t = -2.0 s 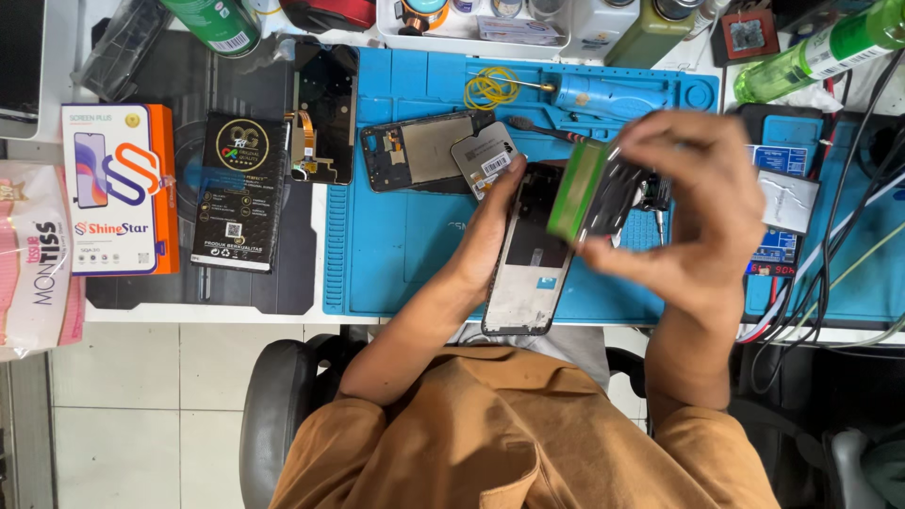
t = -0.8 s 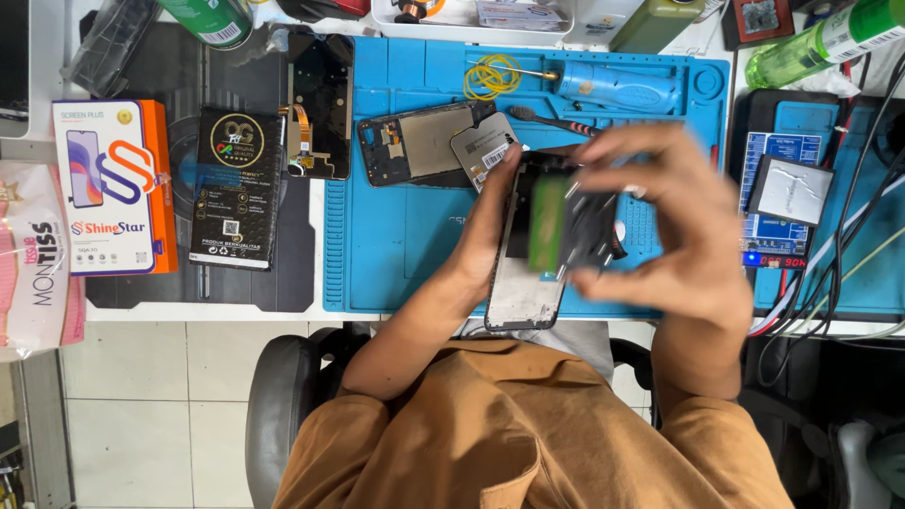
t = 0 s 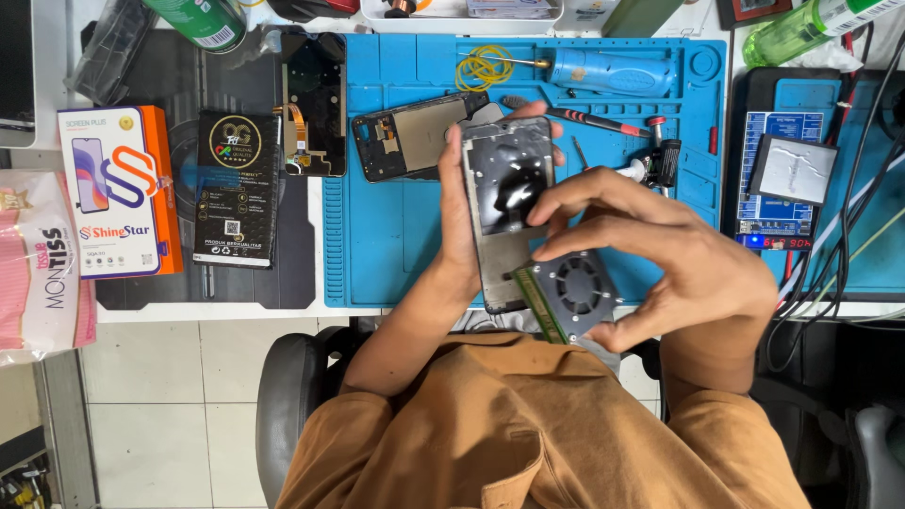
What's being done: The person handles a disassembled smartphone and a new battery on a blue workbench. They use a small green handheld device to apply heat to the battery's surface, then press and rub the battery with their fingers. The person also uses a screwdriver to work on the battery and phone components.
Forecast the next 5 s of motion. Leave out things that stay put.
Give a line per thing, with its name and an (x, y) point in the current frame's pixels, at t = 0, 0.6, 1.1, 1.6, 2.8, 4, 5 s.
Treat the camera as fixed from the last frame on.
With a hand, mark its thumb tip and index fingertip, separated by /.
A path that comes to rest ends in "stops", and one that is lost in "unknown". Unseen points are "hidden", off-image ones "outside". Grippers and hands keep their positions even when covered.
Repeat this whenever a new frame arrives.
green and black handheld fan device: (568, 294) (623, 179) (573, 326) (620, 204) (595, 277) (684, 216) (684, 216)
black and silver phone frame: (511, 212) (535, 241) (513, 223) (531, 246) (528, 229) (488, 276) (401, 234)
replacement screen with printed black film: (486, 113) (486, 113) (486, 113) (486, 113) (486, 113) (486, 113) (502, 162)
left hand: (449, 121)/(542, 111) (506, 147)/(585, 153) (447, 134)/(544, 116) (510, 161)/(587, 161) (459, 177)/(530, 121) (446, 325)/(439, 221) (348, 238)/(351, 154)
right hand: (590, 335)/(548, 260) (590, 220)/(648, 119) (592, 378)/(551, 294) (584, 250)/(647, 156) (594, 314)/(620, 249) (595, 217)/(613, 171) (534, 157)/(534, 127)

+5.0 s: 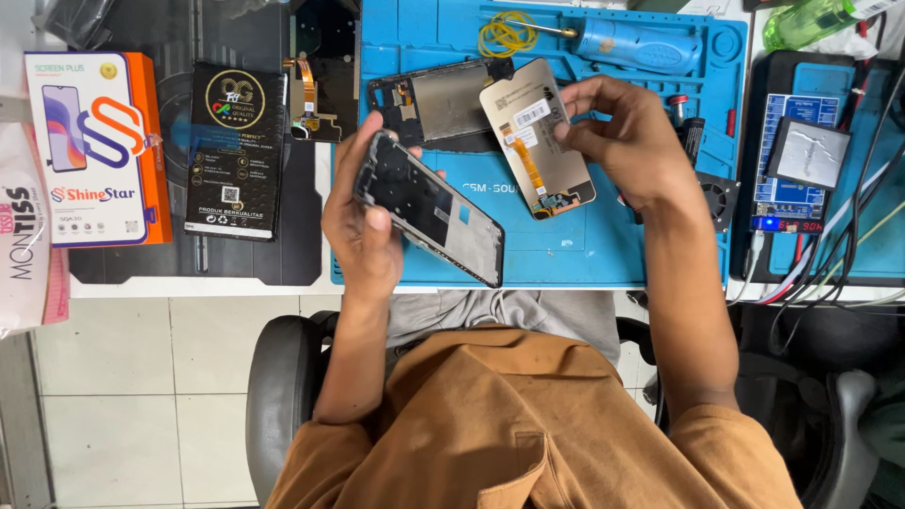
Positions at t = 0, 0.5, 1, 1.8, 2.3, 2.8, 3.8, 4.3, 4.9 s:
black and silver phone frame: (430, 209) (473, 176) (505, 157) (524, 149) (548, 159) (501, 148) (551, 225) (579, 262) (559, 284)
replacement screen with printed black film: (537, 139) (631, 119) (751, 75) (737, 85) (685, 100) (625, 136) (607, 170) (676, 246) (631, 281)
left hand: (380, 211)/(376, 124) (419, 167)/(408, 92) (472, 175)/(445, 86) (496, 196)/(454, 68) (533, 201)/(487, 81) (522, 203)/(487, 100) (518, 163)/(524, 87) (587, 152)/(622, 159) (571, 170)/(615, 174)
right hand: (556, 137)/(557, 105) (675, 108)/(620, 85) (717, 158)/(699, 88) (670, 224)/(726, 96) (613, 224)/(688, 97) (561, 246)/(663, 106) (622, 292)/(687, 131) (683, 240)/(593, 221) (609, 289)/(570, 234)

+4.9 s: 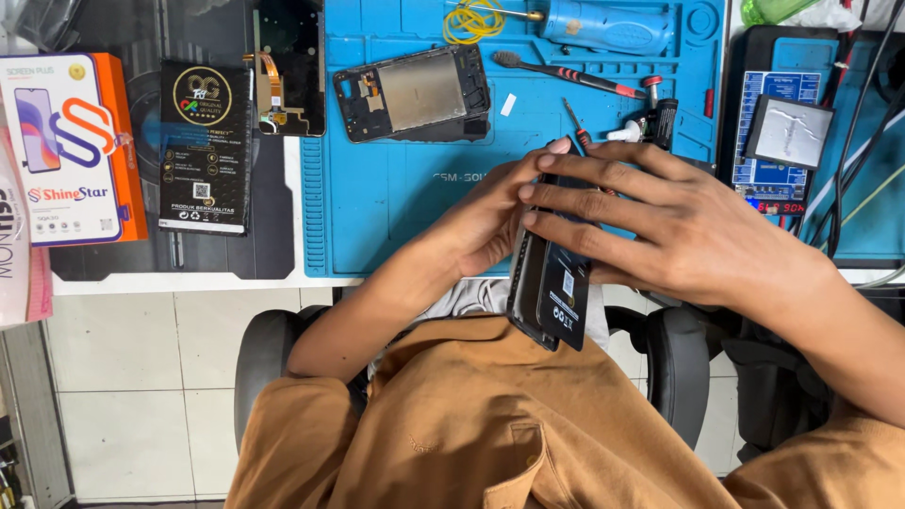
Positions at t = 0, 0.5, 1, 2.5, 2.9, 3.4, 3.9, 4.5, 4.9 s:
black and silver phone frame: (529, 269) (543, 228) (525, 209) (461, 168) (457, 166) (462, 171) (472, 194) (540, 251) (486, 228)
replacement screen with printed black film: (568, 262) (577, 228) (548, 204) (530, 183) (530, 183) (537, 186) (544, 196) (591, 267) (560, 228)
left hand: (540, 151)/(589, 154) (517, 300)/(490, 95) (549, 286)/(515, 127) (466, 241)/(486, 82) (458, 224)/(488, 75) (447, 242)/(488, 85) (464, 270)/(509, 101) (525, 333)/(540, 168) (551, 300)/(508, 138)
right hand: (577, 272)/(530, 216) (579, 272)/(565, 153) (555, 267)/(550, 144) (522, 264)/(534, 160) (525, 259)/(534, 171) (529, 258)/(535, 179) (536, 272)/(550, 190) (597, 316)/(618, 256) (553, 296)/(580, 207)

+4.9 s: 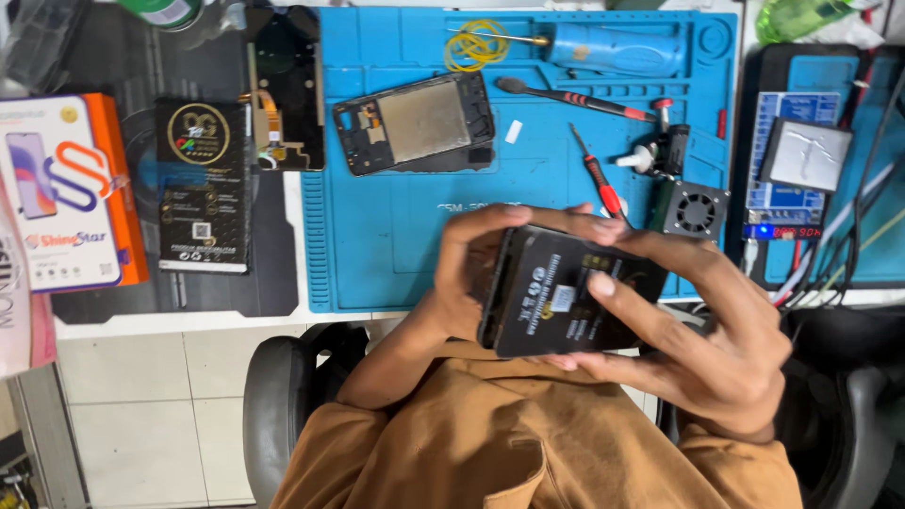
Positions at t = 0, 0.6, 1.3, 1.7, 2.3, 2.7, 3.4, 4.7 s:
green and black handheld fan device: (689, 212) (689, 212) (719, 231) (724, 251) (680, 221) (649, 275) (650, 285) (618, 295)
black and silver phone frame: (498, 290) (503, 273) (516, 290) (512, 287) (523, 277) (520, 286) (523, 288) (523, 280)
replacement screen with printed black film: (577, 294) (526, 257) (538, 268) (535, 256) (559, 287) (551, 298) (556, 306) (552, 307)
left hand: (566, 365)/(523, 209) (502, 301)/(505, 144) (498, 283)/(546, 177) (489, 263)/(535, 171) (536, 337)/(562, 213) (523, 358)/(567, 244) (518, 360)/(575, 256) (515, 354)/(580, 224)
right hand: (567, 355)/(599, 273) (665, 271)/(713, 164) (704, 267)/(745, 188) (686, 296)/(721, 185) (647, 260)/(724, 189) (640, 288)/(692, 236) (648, 336)/(664, 280) (634, 308)/(656, 259)

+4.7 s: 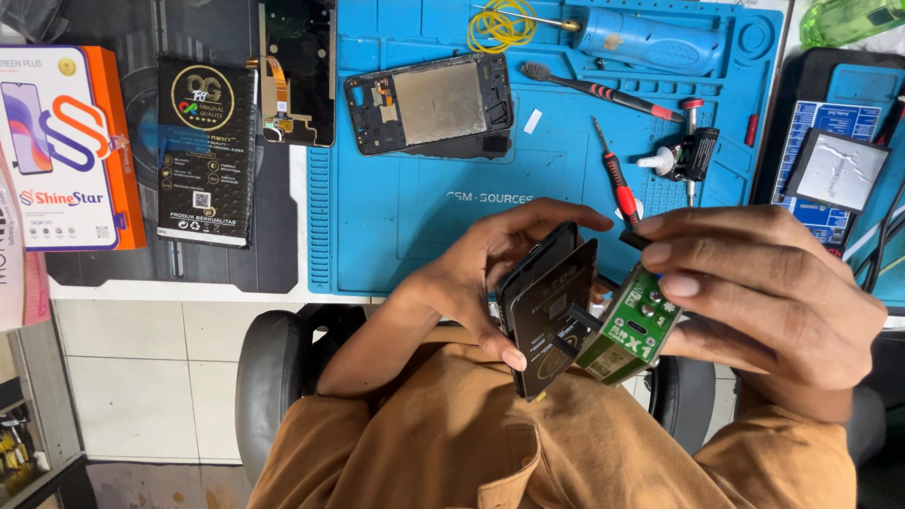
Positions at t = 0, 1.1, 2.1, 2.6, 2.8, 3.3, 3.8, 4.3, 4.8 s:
green and black handheld fan device: (629, 325) (623, 324) (610, 311) (601, 299) (607, 292) (621, 290) (606, 303) (621, 289) (609, 308)
left hand: (511, 360)/(592, 228) (518, 366)/(592, 225) (520, 357)/(597, 218) (527, 356)/(596, 222) (527, 358)/(595, 225) (525, 362)/(599, 221) (525, 359)/(597, 218) stops
right hand: (640, 328)/(671, 280) (640, 374)/(645, 251) (625, 360)/(631, 238) (607, 342)/(617, 223) (617, 338)/(621, 219) (627, 362)/(633, 223) (614, 359)/(614, 228) (625, 342)/(642, 216) (608, 375)/(610, 242)

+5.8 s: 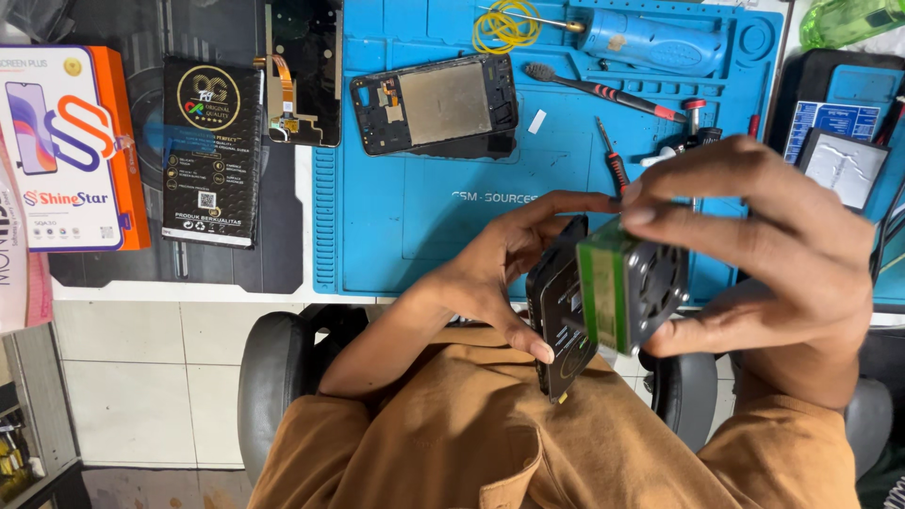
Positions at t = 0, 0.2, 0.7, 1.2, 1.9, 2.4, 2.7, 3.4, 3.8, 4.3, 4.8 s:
green and black handheld fan device: (631, 286) (617, 302) (630, 281) (632, 295) (758, 181) (731, 239) (766, 285) (766, 285) (766, 285) (766, 285) hidden
black and silver phone frame: (540, 287) (540, 286) (542, 286) (542, 287) (513, 281) (509, 242) (521, 240) (527, 243) (553, 234) (558, 191) (556, 196)
replacement screen with printed black film: (566, 317) (557, 322) (567, 313) (560, 314) (532, 268) (528, 219) (545, 219) (558, 236) (574, 207) (616, 151) (590, 177)
left hand: (543, 355)/(599, 213) (546, 357)/(603, 207) (546, 357)/(601, 201) (548, 355)/(602, 199) (496, 294)/(555, 174) (467, 223)/(518, 136) (491, 209)/(532, 140) (507, 199)/(547, 151) (513, 175)/(546, 133) (526, 148)/(551, 146) (525, 149)/(544, 106)
right hand: (625, 348)/(639, 223) (632, 363)/(623, 234) (643, 333)/(644, 218) (636, 356)/(635, 229) (727, 238)/(834, 119) (704, 263)/(749, 180) (671, 325)/(762, 227) (645, 337)/(654, 299) (697, 272)/(709, 255) (732, 220)/(720, 207) (710, 245)/(694, 222)

